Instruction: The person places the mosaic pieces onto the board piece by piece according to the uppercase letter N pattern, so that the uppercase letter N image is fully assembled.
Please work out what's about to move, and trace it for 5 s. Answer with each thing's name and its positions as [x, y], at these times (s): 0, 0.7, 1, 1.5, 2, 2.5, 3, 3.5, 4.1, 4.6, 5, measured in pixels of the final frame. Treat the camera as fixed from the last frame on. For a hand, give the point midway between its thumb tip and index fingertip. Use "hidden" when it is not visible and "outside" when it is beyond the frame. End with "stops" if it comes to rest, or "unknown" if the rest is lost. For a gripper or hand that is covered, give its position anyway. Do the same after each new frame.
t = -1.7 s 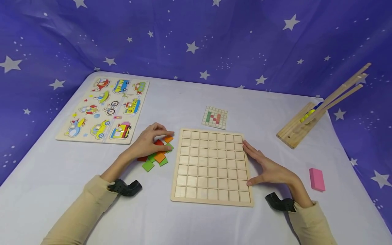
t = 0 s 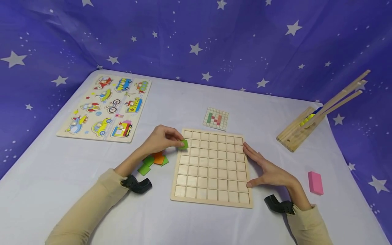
green square mosaic tile: [184, 145] [193, 150] stops
green square mosaic tile: [165, 161] [165, 161] [165, 161] [165, 161] [165, 161] [165, 161] [165, 161] [163, 161] [168, 155] [180, 154] [192, 156]
left hand: [182, 144] [194, 150] [194, 152] [195, 152] [183, 146] [163, 159] [163, 164] [161, 163] [165, 155] [178, 154] [190, 158]

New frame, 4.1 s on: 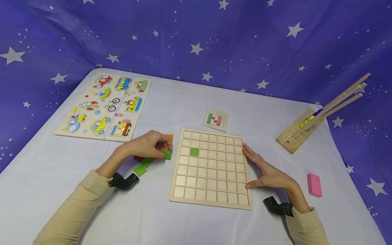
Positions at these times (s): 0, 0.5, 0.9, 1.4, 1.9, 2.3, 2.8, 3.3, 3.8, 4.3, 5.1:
green square mosaic tile: [167, 155] [179, 154] [192, 157] [193, 161] stops
green square mosaic tile: [147, 162] [147, 162] [147, 162] [147, 162] [147, 162] [147, 162] [147, 162] [147, 162] [147, 162] [146, 166] [163, 156]
left hand: [165, 155] [178, 154] [190, 158] [192, 161] [192, 162] [192, 161] [170, 145] [146, 162] [144, 164] [143, 167] [161, 158]

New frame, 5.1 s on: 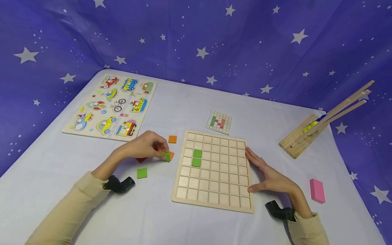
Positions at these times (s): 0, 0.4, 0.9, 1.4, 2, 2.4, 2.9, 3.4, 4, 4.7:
green square mosaic tile: [167, 157] [187, 161] [196, 168] [196, 171] stops
green square mosaic tile: [142, 173] [142, 173] [142, 173] [142, 173] [142, 173] [142, 173] [142, 173] [143, 173] [145, 173] [175, 164]
left hand: [165, 158] [186, 162] [195, 170] [196, 172] [195, 173] [187, 164] [154, 162] [143, 175] [145, 175] [176, 165]

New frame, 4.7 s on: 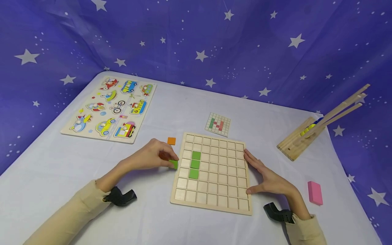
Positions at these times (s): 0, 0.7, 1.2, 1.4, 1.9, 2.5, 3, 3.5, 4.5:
green square mosaic tile: [173, 165] [194, 177] [192, 185] stops
left hand: [174, 166] [196, 178] [193, 186] [192, 187] [192, 184] [180, 149] [171, 140] [161, 145] [153, 146]

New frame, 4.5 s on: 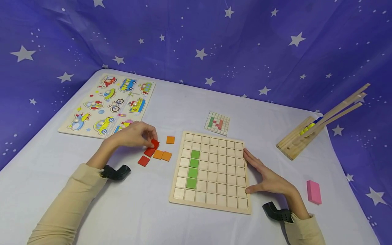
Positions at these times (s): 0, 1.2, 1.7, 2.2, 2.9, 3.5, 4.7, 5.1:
red square mosaic tile: [154, 144] [204, 162] [204, 164] stops
left hand: [152, 145] [203, 162] [204, 165] [202, 166] [202, 163] [178, 138] [149, 153] [148, 154]

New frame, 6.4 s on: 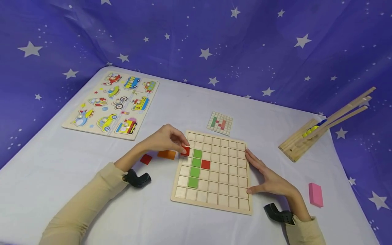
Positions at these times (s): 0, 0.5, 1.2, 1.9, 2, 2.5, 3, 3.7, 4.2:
red square mosaic tile: [185, 151] [203, 157] [211, 166] [211, 170] [211, 171] [213, 175] stops
left hand: [185, 150] [204, 157] [212, 167] [212, 171] [213, 172] [213, 173] [216, 175] [199, 163] [151, 152]

